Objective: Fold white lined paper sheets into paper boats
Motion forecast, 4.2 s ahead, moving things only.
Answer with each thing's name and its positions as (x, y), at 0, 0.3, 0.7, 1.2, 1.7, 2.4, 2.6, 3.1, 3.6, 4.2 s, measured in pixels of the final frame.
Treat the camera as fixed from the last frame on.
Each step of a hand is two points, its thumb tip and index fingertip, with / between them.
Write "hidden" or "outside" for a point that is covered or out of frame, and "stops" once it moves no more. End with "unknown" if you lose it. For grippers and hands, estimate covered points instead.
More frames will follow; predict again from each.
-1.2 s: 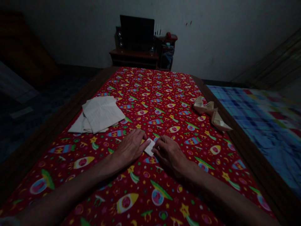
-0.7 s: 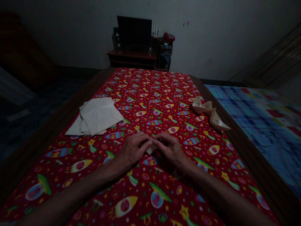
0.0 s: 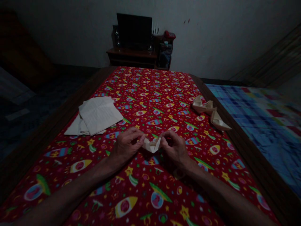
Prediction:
left hand: (144, 136)/(146, 139) (141, 140)/(143, 141) (141, 141)/(143, 142) (140, 140)/(143, 140) (145, 146)/(145, 146) (143, 142)/(145, 138) (142, 140)/(145, 140) (153, 160)/(159, 146) (145, 154)/(149, 143) (139, 150)/(144, 143)
right hand: (162, 139)/(161, 139) (166, 142)/(164, 142) (160, 146)/(159, 143) (161, 145)/(161, 146) (161, 146)/(162, 148) (160, 147)/(160, 146) (160, 144)/(161, 148) (160, 143)/(162, 148) (161, 143)/(165, 148) (158, 159)/(151, 152)

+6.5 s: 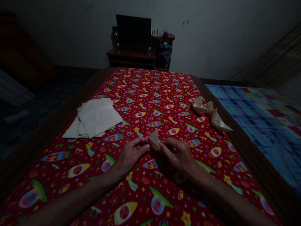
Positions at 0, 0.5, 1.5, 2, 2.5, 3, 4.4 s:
white paper boat: (155, 141) (155, 143) (223, 110) (222, 117) (222, 118) hidden (222, 120)
left hand: (151, 146)/(151, 144) (151, 148)/(155, 149) (150, 148)/(154, 146) (151, 149)/(155, 148) (150, 149)/(156, 149) stops
right hand: (162, 145)/(160, 149) (160, 149)/(155, 152) (231, 114)/(230, 119) (223, 117)/(226, 121) (223, 118)/(225, 122) unknown

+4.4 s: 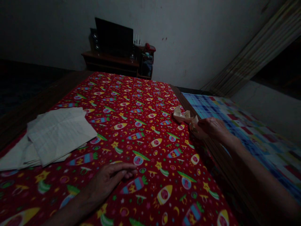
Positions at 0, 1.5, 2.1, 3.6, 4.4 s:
white paper boat: (198, 127) hidden (170, 145) (207, 123) (197, 127)
left hand: (131, 171)/(138, 169) (136, 167)/(143, 165) (162, 153)/(167, 148) (158, 160)/(163, 155) (157, 160)/(163, 157)

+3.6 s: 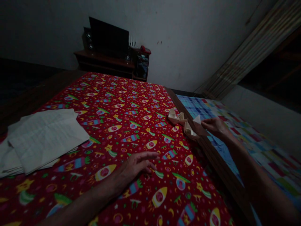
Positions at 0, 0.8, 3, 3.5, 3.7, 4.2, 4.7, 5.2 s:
white paper boat: (199, 124) (190, 129) hidden hidden (190, 131) stops
white lined paper sheet: (48, 136) (48, 136) (48, 136) (48, 136) (48, 136) (48, 136) (40, 129) (46, 128)
left hand: (153, 162)/(158, 157) (152, 162)/(157, 159) (153, 166)/(159, 164) (152, 167)/(159, 164) (152, 166)/(158, 164) (151, 165)/(158, 164) (79, 149)/(86, 139) (84, 140)/(83, 132)
right hand: (198, 123)/(200, 129) (193, 129)/(195, 133) unknown

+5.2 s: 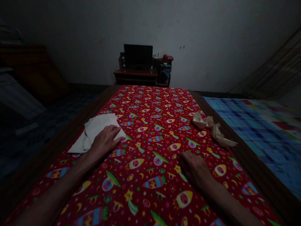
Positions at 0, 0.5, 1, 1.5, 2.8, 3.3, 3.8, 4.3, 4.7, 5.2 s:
white lined paper sheet: (103, 126) (102, 126) (103, 126) (139, 135) (154, 145) (154, 148) (154, 150) (154, 149) (153, 148) (152, 146)
left hand: (122, 137)/(121, 130) (121, 137)/(118, 136) (118, 134)/(118, 135) (145, 151)/(145, 153) (144, 151)/(142, 158) (145, 153)/(141, 160) (146, 160)/(149, 163) (143, 153)/(140, 153) (146, 161)/(154, 153) (143, 155)/(147, 150)
right hand: (181, 159)/(181, 163) (180, 159)/(181, 163) (181, 159)/(181, 163) (177, 162)/(176, 155) (172, 156)/(166, 155) (173, 156)/(170, 161) (171, 166)/(166, 167) (167, 152)/(169, 158) (166, 150)/(168, 156) (163, 144)/(165, 147)

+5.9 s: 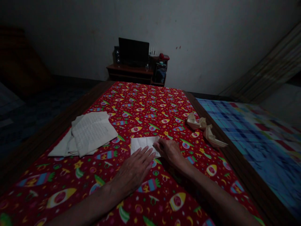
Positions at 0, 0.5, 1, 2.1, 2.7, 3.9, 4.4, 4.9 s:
white lined paper sheet: (144, 146) (145, 146) (146, 146) (147, 146) (146, 149) (147, 156) (152, 160) (152, 162)
left hand: (150, 165)/(157, 155) (148, 166)/(156, 155) (148, 166)/(154, 153) (147, 167)/(153, 154) (134, 171)/(141, 158) (134, 160)/(147, 153) (142, 171)/(146, 168) (137, 168)/(147, 168)
right hand: (157, 144)/(160, 149) (159, 145)/(159, 148) (162, 149)/(161, 141) (155, 171)/(152, 159) (166, 169)/(160, 160) (159, 161)/(153, 158) (160, 172)/(155, 167) (165, 172)/(158, 170)

